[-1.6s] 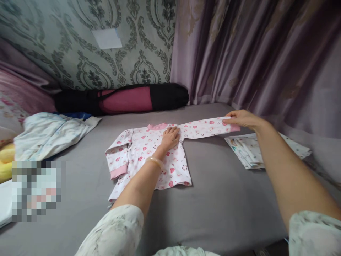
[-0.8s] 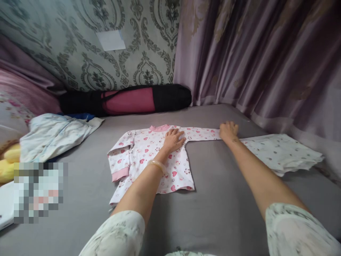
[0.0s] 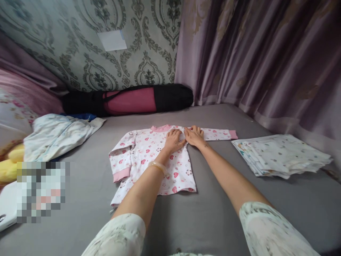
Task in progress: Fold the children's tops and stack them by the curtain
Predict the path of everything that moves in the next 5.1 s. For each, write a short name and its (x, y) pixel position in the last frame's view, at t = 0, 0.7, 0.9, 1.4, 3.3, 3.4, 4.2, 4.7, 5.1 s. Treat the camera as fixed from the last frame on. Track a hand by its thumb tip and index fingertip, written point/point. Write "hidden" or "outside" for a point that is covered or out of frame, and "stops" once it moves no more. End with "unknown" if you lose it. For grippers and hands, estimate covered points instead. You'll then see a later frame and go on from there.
left hand: (186, 140)/(183, 133) (186, 140)/(184, 133) (186, 140)/(184, 133) (186, 141)/(183, 134) (121, 164)/(114, 166) (123, 166)/(118, 168) (84, 137)/(85, 132) (87, 143)/(75, 139) (84, 142)/(71, 136)
right hand: (186, 131)/(185, 128) (202, 133)/(205, 128) (210, 131)/(213, 128) (199, 129)/(200, 124) (143, 134)/(150, 129) (144, 134)/(150, 129) (144, 134)/(150, 129) (144, 135)/(149, 128) (134, 140)/(137, 134)

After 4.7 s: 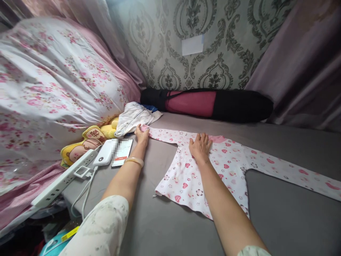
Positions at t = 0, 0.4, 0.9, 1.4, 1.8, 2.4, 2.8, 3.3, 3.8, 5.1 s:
left hand: (148, 130)/(141, 124) (146, 129)/(140, 121) (165, 133)/(165, 127) (193, 141)/(191, 135) (194, 142)/(193, 135) unknown
right hand: (192, 139)/(199, 134) (182, 140)/(185, 135) (182, 140)/(185, 135) (197, 139)/(202, 134) (201, 136)/(203, 133) (214, 146)/(218, 139) (226, 144)/(225, 138) (255, 172)/(243, 163) (250, 169)/(244, 166) (217, 168)/(220, 156)

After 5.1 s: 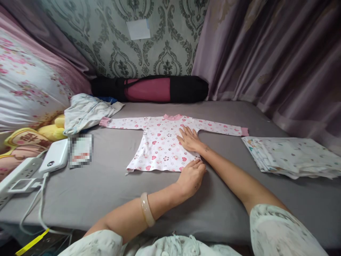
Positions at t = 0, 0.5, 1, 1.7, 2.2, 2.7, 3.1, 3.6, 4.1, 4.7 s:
left hand: (204, 170)/(204, 175) (211, 185)/(213, 179) (139, 148)/(141, 147) (142, 152)/(137, 154) (137, 150)/(132, 152) (138, 148)/(137, 148) (162, 139)/(161, 134) (154, 138)/(152, 131) (168, 159)/(167, 147) (168, 172)/(171, 163)
right hand: (178, 137)/(180, 129) (180, 137)/(180, 129) (183, 160)/(178, 147) (183, 162)/(178, 149) (183, 162)/(177, 151) (183, 155)/(179, 156) (166, 137)/(165, 131) (178, 131)/(181, 125) (172, 155)/(173, 142) (175, 178)/(165, 168)

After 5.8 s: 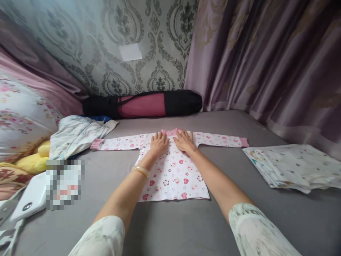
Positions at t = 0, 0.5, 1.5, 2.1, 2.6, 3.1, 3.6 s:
left hand: (168, 140)/(166, 134) (170, 139)/(168, 133) (172, 139)/(168, 133) (172, 140)/(168, 133) (172, 139)/(168, 133) (191, 139)/(194, 138) (197, 142)/(196, 136)
right hand: (174, 137)/(176, 131) (174, 136)/(175, 131) (207, 129)/(208, 125) (226, 138)/(230, 136) (223, 135)/(223, 136) (223, 130)/(221, 133) (231, 119)/(232, 119)

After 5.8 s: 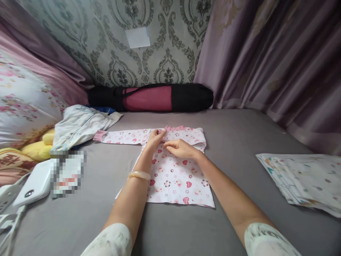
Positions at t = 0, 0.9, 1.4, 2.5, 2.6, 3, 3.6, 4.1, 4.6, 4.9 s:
left hand: (167, 130)/(163, 134) (157, 129)/(155, 130) (152, 133)/(149, 126) (169, 136)/(170, 131) stops
right hand: (168, 148)/(161, 147) (201, 127)/(198, 124) (186, 136)/(191, 129) (176, 141)/(178, 133) (177, 141)/(178, 134) (200, 127)/(197, 126) (196, 131)/(194, 130) (194, 129)/(197, 133) (195, 128)/(198, 130) (192, 129)/(194, 124)

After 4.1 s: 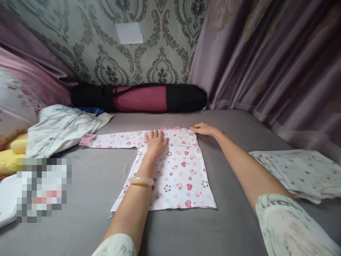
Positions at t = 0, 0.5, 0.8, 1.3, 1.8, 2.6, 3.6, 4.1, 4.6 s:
left hand: (168, 138)/(163, 132) (167, 138)/(163, 132) (166, 136)/(161, 131) (161, 135)/(152, 131) (162, 137)/(154, 131) (122, 132)/(117, 132) (106, 140)/(104, 140) (105, 140)/(103, 133) (95, 130)/(89, 125)
right hand: (190, 129)/(193, 134) (190, 129)/(193, 130) (189, 129)/(190, 124) (179, 134)/(187, 129) (183, 133)/(191, 128) (148, 141)/(151, 133) (139, 141)/(139, 136) stops

